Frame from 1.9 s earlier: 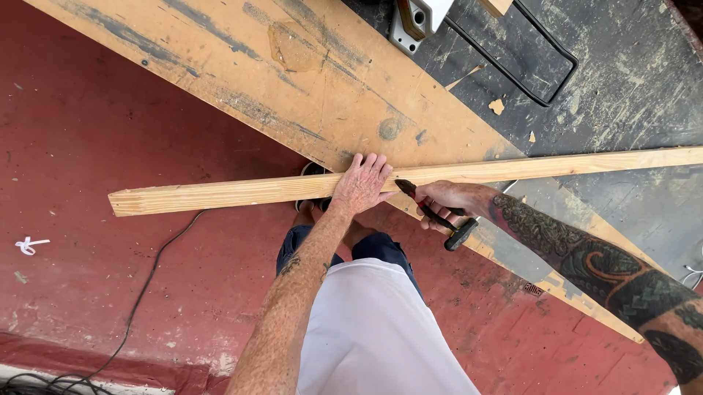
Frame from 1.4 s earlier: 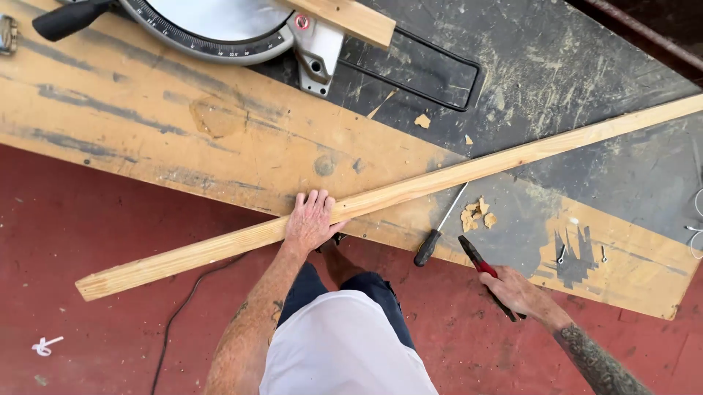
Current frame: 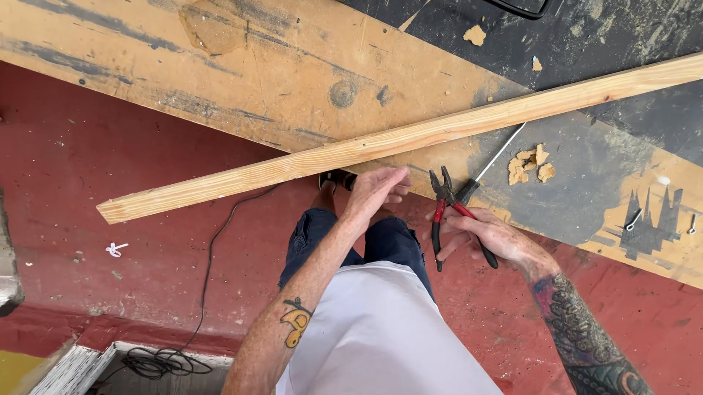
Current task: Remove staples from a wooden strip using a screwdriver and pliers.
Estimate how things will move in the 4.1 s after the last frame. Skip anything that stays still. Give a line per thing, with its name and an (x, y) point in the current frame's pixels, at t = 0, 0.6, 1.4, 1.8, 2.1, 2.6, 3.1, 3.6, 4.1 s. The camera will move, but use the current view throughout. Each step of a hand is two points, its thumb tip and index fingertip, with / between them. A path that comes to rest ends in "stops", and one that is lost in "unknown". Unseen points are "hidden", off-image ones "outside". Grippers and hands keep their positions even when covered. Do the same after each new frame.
long wooden strip: (467, 123) (467, 123) (487, 116) (486, 117) (491, 118) (480, 124) (480, 123) (481, 111) (481, 111)
red and black pliers: (453, 213) (508, 255) (485, 158) (474, 149) (485, 146) (474, 149) (608, 248) (568, 220) (554, 250)
left hand: (404, 170)/(408, 174) (522, 167)/(520, 165) (370, 160)/(357, 134) (390, 158)/(378, 131) (444, 147)/(439, 119) (445, 147)/(432, 121) (444, 146)/(429, 118) (536, 179)/(526, 181) (535, 169)/(534, 162)
right hand: (436, 221)/(440, 218) (501, 259)/(484, 266) (477, 163)/(488, 179) (464, 150)/(471, 174) (471, 144)/(484, 163) (475, 159)/(486, 175) (588, 242)/(595, 277) (561, 216)/(546, 228) (551, 251)/(528, 257)

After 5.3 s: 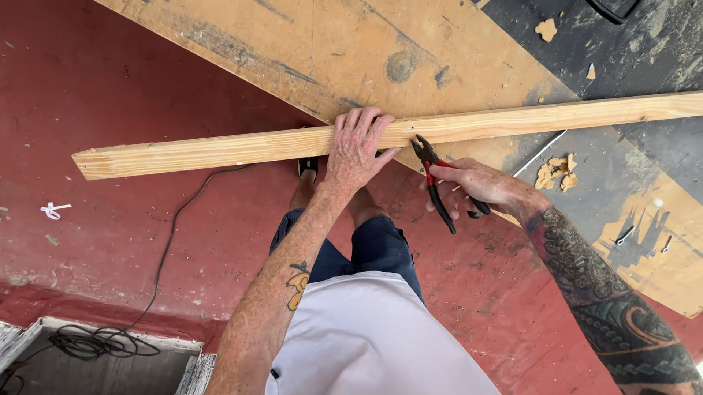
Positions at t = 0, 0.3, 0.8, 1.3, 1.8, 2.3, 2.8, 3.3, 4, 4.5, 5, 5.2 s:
long wooden strip: (507, 122) (507, 121) (506, 121) (507, 121) (529, 122) (520, 110) (515, 88) (509, 94) (507, 86) (491, 77) (518, 74) (498, 72)
red and black pliers: (439, 176) (440, 175) (410, 170) (420, 177) (443, 244) (560, 249) (586, 222) stops
flathead screwdriver with black and yellow handle: (521, 170) (521, 170) (521, 170) (521, 170) (521, 170) (521, 170) (521, 170) (521, 178) (511, 201) (489, 219) (503, 222) (518, 236)
left hand: (397, 148)/(390, 121) (385, 147)/(371, 118) (378, 149)/(368, 119) (379, 147)/(368, 119) (374, 149)/(398, 138) (413, 149)/(430, 116) (396, 125)/(408, 90) (390, 124)/(411, 88) (379, 115)/(395, 80) (383, 91)/(393, 76) (409, 99)/(417, 66) (453, 96)/(465, 65)
right hand: (422, 165)/(423, 193) (424, 181)/(436, 184) (408, 182)/(410, 178) (419, 192)/(422, 180) (447, 262)/(448, 248) (564, 257)/(569, 258) (589, 224)/(600, 220) (511, 188)/(511, 208) (506, 220)/(498, 217) (480, 240)/(477, 238) (493, 245)/(491, 244) (509, 255)/(509, 260)

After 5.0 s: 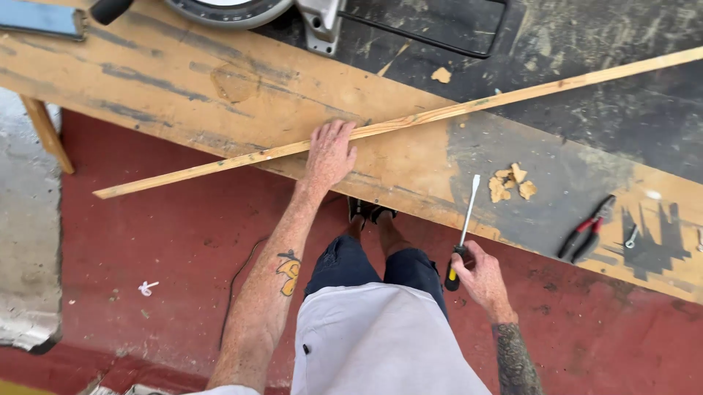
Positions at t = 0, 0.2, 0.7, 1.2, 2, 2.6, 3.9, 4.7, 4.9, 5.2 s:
long wooden strip: (450, 111) (443, 113) (461, 120) (456, 133) (457, 141) (417, 148) (438, 141) (407, 165) stops
flathead screwdriver with black and yellow handle: (464, 236) (473, 246) (484, 266) (489, 262) (483, 246) (485, 252) (475, 182) (439, 208) stops
left hand: (354, 148)/(354, 124) (389, 139)/(393, 115) (408, 145)/(419, 117) (405, 157)/(404, 138) (421, 164)/(423, 141) (360, 168)/(366, 153) (444, 148)/(440, 136) (413, 172)/(411, 161) stops
right hand: (455, 257)/(457, 258) (467, 265)/(471, 270) (481, 284)/(485, 290) (483, 279)/(482, 280) (485, 265)/(480, 261) (486, 269)/(488, 257) (479, 205)/(484, 179) (438, 230)/(444, 206) (447, 227)/(450, 204) (444, 230)/(448, 206)

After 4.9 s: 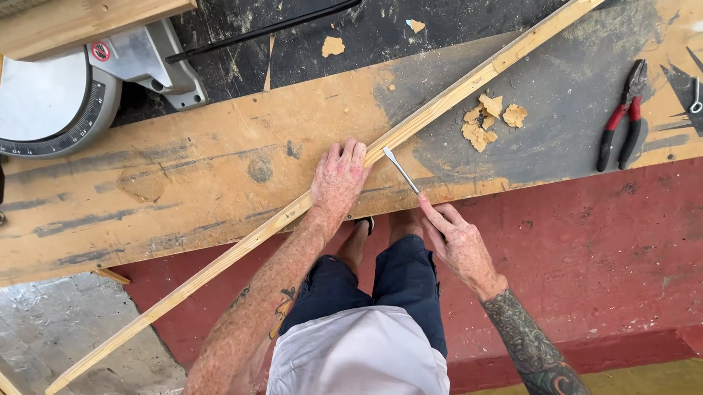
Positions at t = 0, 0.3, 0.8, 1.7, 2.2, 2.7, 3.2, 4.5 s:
long wooden strip: (362, 159) (359, 165) (359, 166) (356, 164) (355, 162) (357, 163) (348, 178) (345, 176)
flathead screwdriver with black and yellow handle: (418, 193) (413, 199) (413, 202) (408, 202) (417, 204) (412, 203) (411, 222) (382, 202)
left hand: (370, 167)/(357, 160) (370, 168)/(358, 160) (370, 169)/(360, 161) (368, 166)/(357, 159) (369, 164)/(355, 160) (370, 167)/(354, 164) (361, 181)/(345, 175) (359, 180)/(341, 174)
right hand: (428, 221)/(418, 196) (423, 233)/(414, 204) (423, 235)/(415, 204) (412, 231)/(407, 204) (424, 235)/(417, 205) (418, 234)/(412, 205) (418, 251)/(415, 220) (386, 231)/(383, 204)

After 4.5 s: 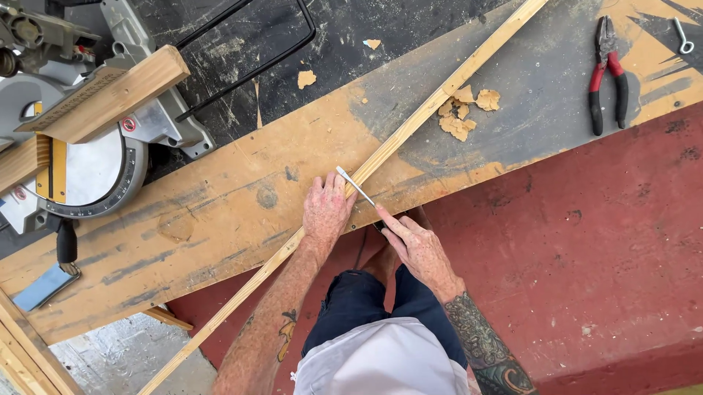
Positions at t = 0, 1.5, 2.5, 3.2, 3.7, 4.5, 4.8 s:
long wooden strip: (345, 191) (381, 157) (377, 158) (352, 174) (347, 172) (348, 170) (333, 187)
flathead screwdriver with black and yellow handle: (376, 206) (500, 196) (493, 188) (452, 164) (447, 156) (435, 156) (420, 168)
left hand: (358, 192)/(340, 190) (453, 127)/(462, 91) (452, 135)/(454, 127) (404, 132)/(393, 121) (399, 129)/(386, 124) (399, 131)/(386, 127) (381, 147)/(369, 143)
right hand: (385, 233)/(376, 208) (508, 224)/(512, 192) (504, 215)/(505, 185) (466, 188)/(459, 155) (462, 181)/(450, 151) (443, 184)/(438, 154) (435, 195)/(422, 164)

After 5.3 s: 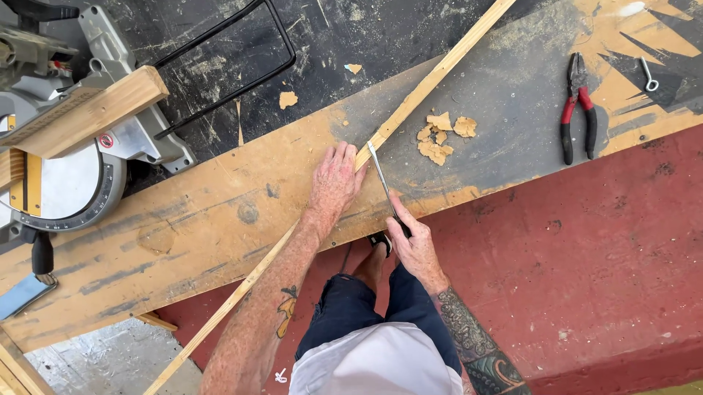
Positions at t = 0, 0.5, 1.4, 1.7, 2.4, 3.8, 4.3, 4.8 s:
red and black pliers: (577, 106) (577, 106) (577, 106) (577, 106) (581, 101) (399, 160) (401, 154) (404, 149)
flathead screwdriver with black and yellow handle: (389, 194) (399, 196) (411, 187) (405, 190) (509, 131) stops
left hand: (367, 165)/(354, 162) (371, 164)/(355, 162) (368, 171)/(358, 161) (367, 170)/(356, 159) (369, 169)/(356, 162) (369, 165)/(368, 163) stops
right hand: (391, 222)/(391, 197) (401, 224)/(397, 195) (432, 225)/(413, 190) (413, 219)/(403, 190) (560, 130)/(607, 116) (409, 169)/(426, 186) (412, 162)/(429, 179) (388, 169)/(410, 174)

